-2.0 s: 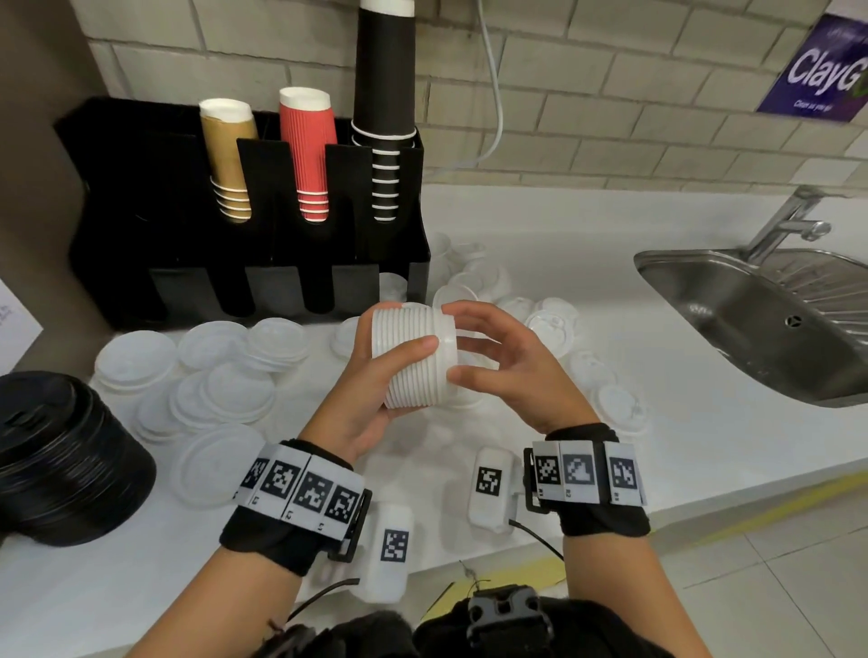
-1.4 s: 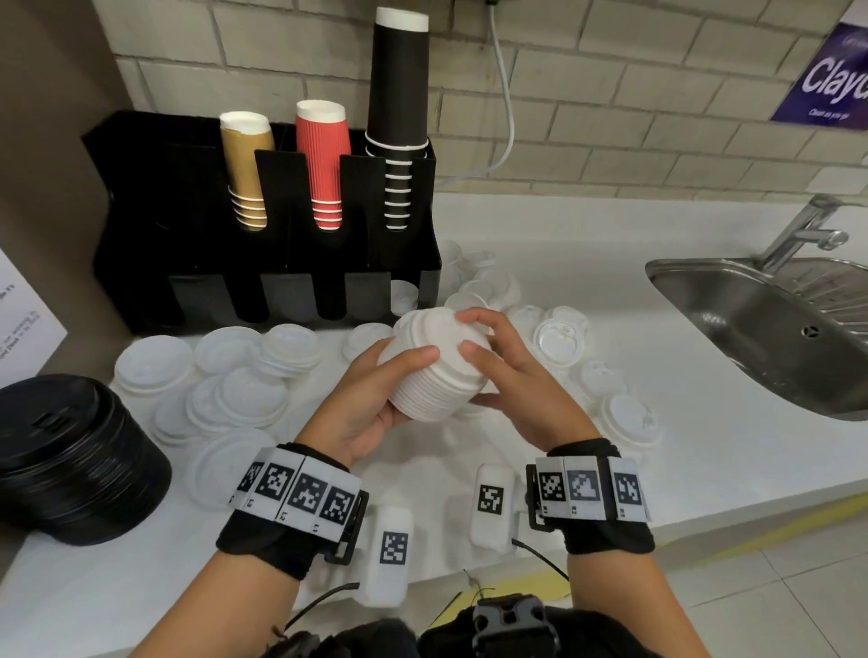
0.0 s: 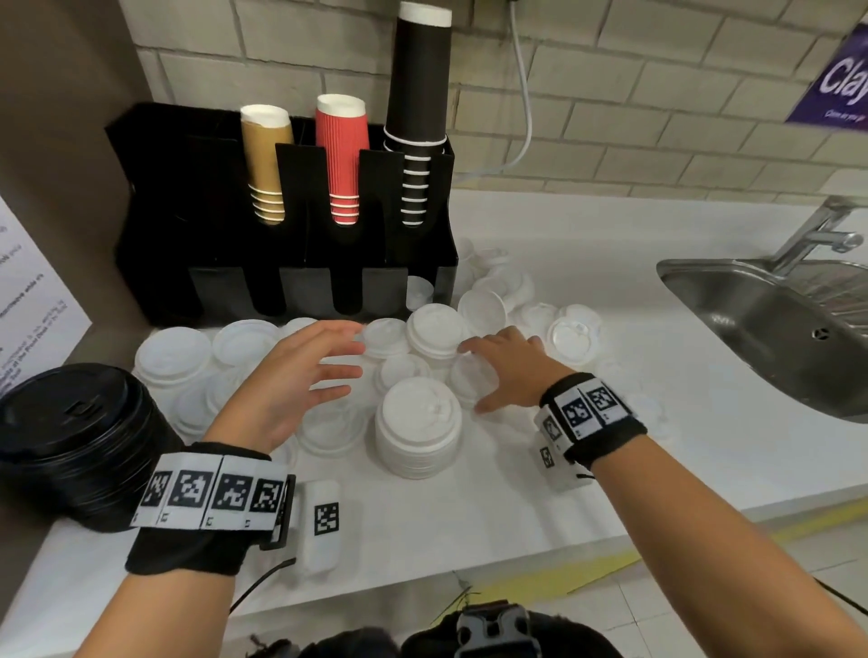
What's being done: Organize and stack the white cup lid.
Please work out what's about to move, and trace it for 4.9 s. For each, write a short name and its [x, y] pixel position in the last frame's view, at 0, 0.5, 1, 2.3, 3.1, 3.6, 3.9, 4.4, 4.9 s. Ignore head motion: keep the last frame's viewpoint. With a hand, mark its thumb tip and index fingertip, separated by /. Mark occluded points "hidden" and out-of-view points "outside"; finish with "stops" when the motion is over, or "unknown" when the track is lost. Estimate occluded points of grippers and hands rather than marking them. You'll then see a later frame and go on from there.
white cup lid: [475, 376] [483, 385] [485, 330] [510, 397] stops
white cup lid: [437, 330] [437, 330] [437, 330] [428, 327] [433, 328] [425, 400] [423, 402] [425, 401] hidden
white cup lid: hidden hidden hidden hidden hidden [430, 333] [430, 333] [430, 331] [367, 329]
left hand: [348, 331]/[365, 326] [347, 328]/[363, 324] [398, 445]/[396, 356] [409, 454]/[416, 383] [413, 457]/[416, 373] [416, 458]/[404, 352] [415, 461]/[407, 361] [420, 455]/[424, 380] [421, 455]/[422, 380]
right hand: [470, 411]/[458, 346] [495, 423]/[476, 348] [477, 363]/[477, 310] [427, 354]/[428, 332] [448, 334]/[446, 312] [424, 430]/[421, 374] [414, 436]/[407, 376] [458, 365]/[434, 368] [450, 345]/[438, 316]

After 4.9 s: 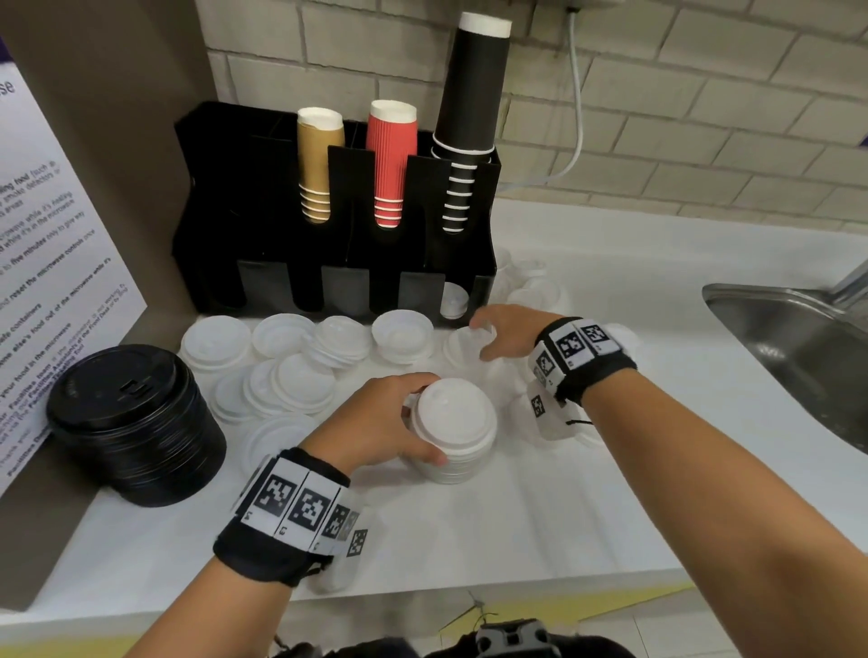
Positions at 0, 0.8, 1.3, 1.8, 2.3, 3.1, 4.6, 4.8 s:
tall stack of white lids: [453, 429] [456, 425] [464, 428] [464, 425] [476, 417] [479, 416] stops
white cup lid: [468, 346] [479, 354] [471, 398] [471, 400] [477, 396] hidden hidden hidden
white cup lid: [599, 414] [599, 414] [599, 414] [599, 414] [602, 410] [573, 375] stops
white cup lid: [683, 446] [683, 446] [683, 446] [683, 446] hidden hidden hidden [669, 420]
left hand: [447, 463]/[453, 389] [452, 454]/[450, 378] [464, 454]/[449, 353] [468, 450]/[464, 382] [473, 445]/[470, 380] [475, 446]/[468, 367] [483, 442]/[474, 373] [485, 439]/[477, 375]
right hand: [482, 355]/[472, 324] [479, 365]/[468, 331] [463, 429]/[454, 379] [461, 422]/[457, 378] [585, 438]/[596, 399] [558, 396]/[560, 346] [557, 400]/[562, 367] [648, 450]/[665, 402]

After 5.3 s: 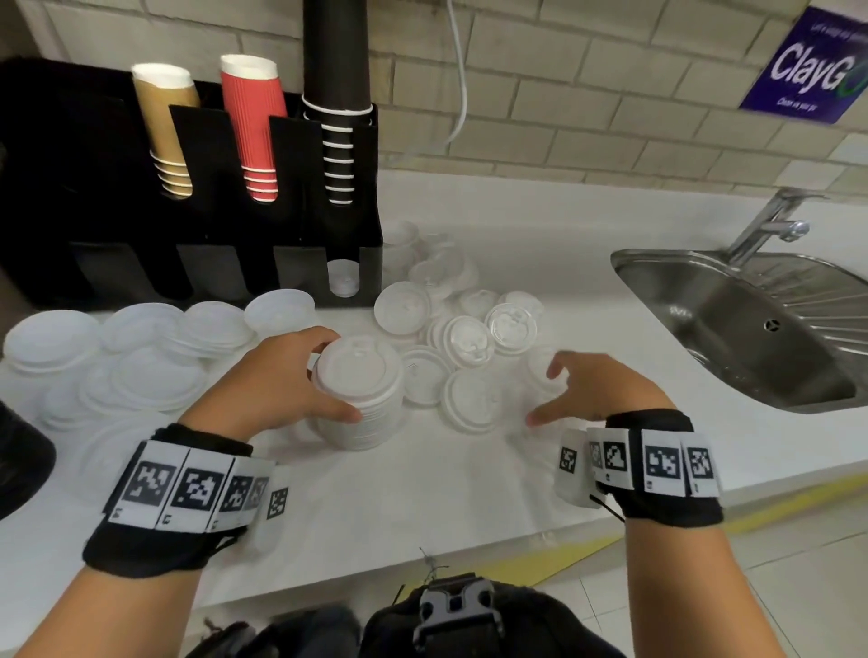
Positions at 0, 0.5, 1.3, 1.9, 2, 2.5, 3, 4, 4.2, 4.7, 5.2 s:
white cup lid: [467, 339] [467, 339] [467, 339] [467, 339] [467, 339] [467, 339] [467, 339] [467, 339] [467, 339] [458, 333] [445, 330]
white cup lid: [545, 377] [527, 392] [353, 359] [348, 364] [353, 365] hidden hidden hidden hidden hidden hidden
white cup lid: [552, 367] [552, 367] [552, 367] [552, 367] [550, 366] [544, 362] [441, 316] [351, 363] [357, 360] hidden hidden
left hand: [359, 419]/[354, 350] [359, 419]/[354, 348] [366, 419]/[324, 296] [364, 420]/[354, 346] [364, 419]/[353, 347] [362, 417]/[353, 346] [362, 418]/[352, 343] [365, 416]/[350, 334] [366, 412]/[350, 344] stops
right hand: [524, 426]/[546, 377] [515, 416]/[522, 364] [348, 387]/[333, 329] [343, 401]/[332, 344] [372, 346]/[368, 319] [532, 384]/[541, 339] [429, 354]/[423, 282] [342, 404]/[321, 346] [418, 307]/[420, 285] [457, 349]/[454, 321] [454, 357]/[439, 310]

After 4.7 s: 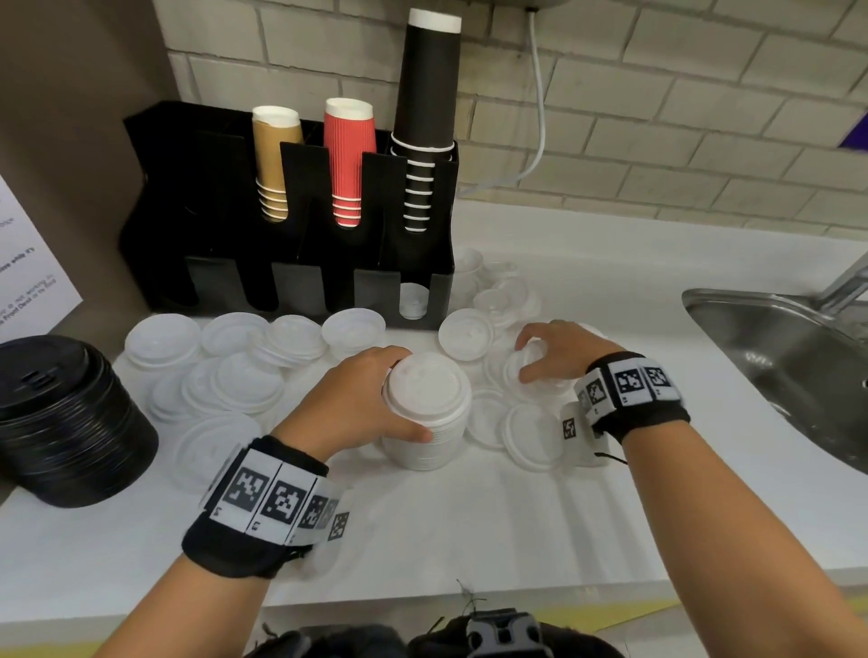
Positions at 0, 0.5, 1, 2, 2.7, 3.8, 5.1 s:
white cup lid: [526, 366] [512, 362] [514, 332] [430, 378] [429, 372] hidden hidden
white cup lid: [465, 334] [465, 334] [465, 334] [465, 334] [471, 335] [466, 311] [432, 373]
left hand: [433, 437]/[422, 367] [433, 437]/[422, 369] [432, 437]/[422, 360] [433, 437]/[405, 325] [436, 433]/[427, 364] [437, 432]/[428, 362] [439, 431]/[401, 304]
right hand: [520, 381]/[518, 352] [516, 388]/[502, 340] [508, 347]/[503, 312] [421, 415]/[405, 366] [502, 336]/[494, 335] [457, 324]/[455, 300] [430, 401]/[417, 340]

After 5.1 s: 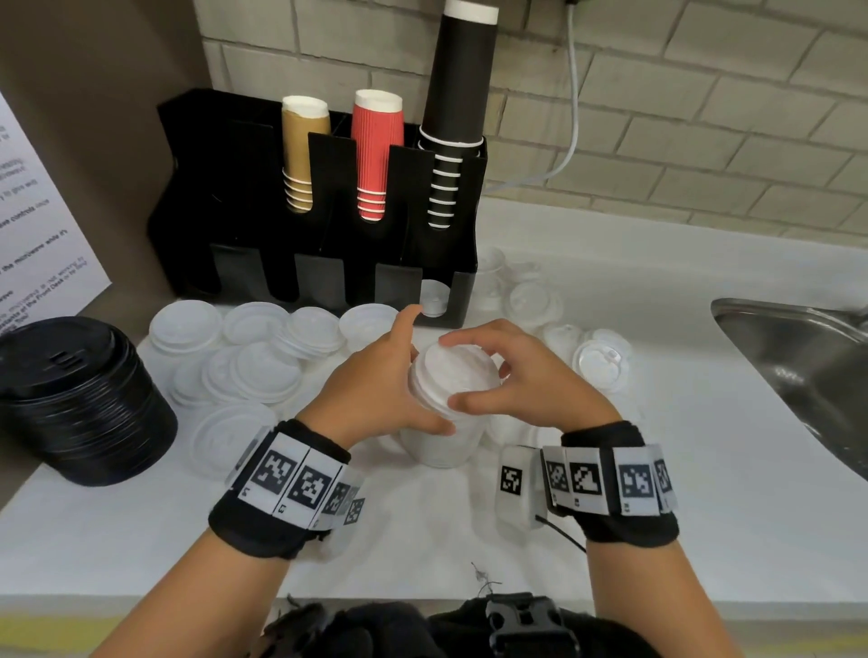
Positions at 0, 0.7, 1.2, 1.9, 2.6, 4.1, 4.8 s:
white cup lid: [601, 362] [601, 362] [592, 365] [593, 350] [475, 349] [459, 370] hidden
white cup lid: hidden hidden hidden hidden hidden [534, 305] [537, 323]
left hand: [457, 432]/[423, 301] [461, 429]/[451, 355] [461, 426]/[451, 354] [459, 424]/[451, 356] [460, 426]/[445, 339] [466, 419]/[447, 357] [464, 419]/[446, 356]
right hand: [449, 401]/[439, 339] [440, 414]/[428, 348] [626, 353]/[601, 340] [589, 353]/[584, 327] [476, 359]/[458, 307] [532, 338]/[559, 313] [527, 330]/[544, 295]

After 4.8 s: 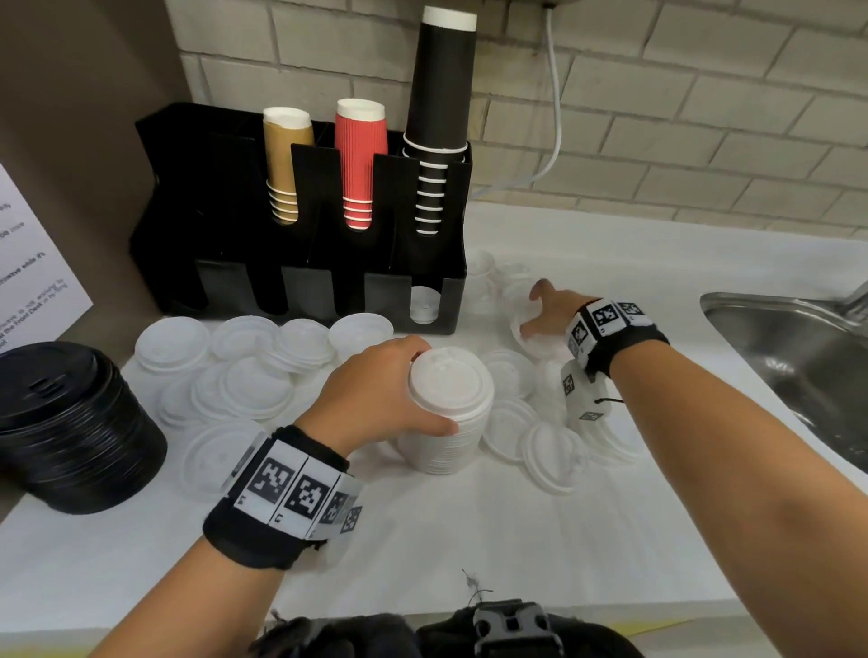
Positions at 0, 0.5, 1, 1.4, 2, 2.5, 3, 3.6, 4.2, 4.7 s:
white cup lid: [529, 326] [477, 323] [447, 374] [444, 376] [450, 373] hidden hidden hidden hidden hidden
white cup lid: hidden hidden [526, 299] [526, 299] [526, 299] [513, 298] [524, 303] [528, 284] [460, 372] [453, 371]
left hand: [458, 428]/[438, 365] [460, 430]/[428, 323] [455, 427]/[407, 295] [458, 433]/[422, 310] [457, 422]/[438, 354] [461, 421]/[439, 355] [462, 423]/[438, 356] [460, 421]/[440, 356] [462, 422]/[425, 302] [461, 422]/[435, 321]
right hand: [519, 333]/[534, 297] [486, 343]/[469, 293] [446, 401]/[419, 344] [440, 410]/[409, 351] [535, 257]/[530, 250] [527, 326]/[504, 280] [524, 321]/[514, 283] [525, 299]/[512, 264] [476, 387]/[424, 342] [465, 403]/[413, 353]

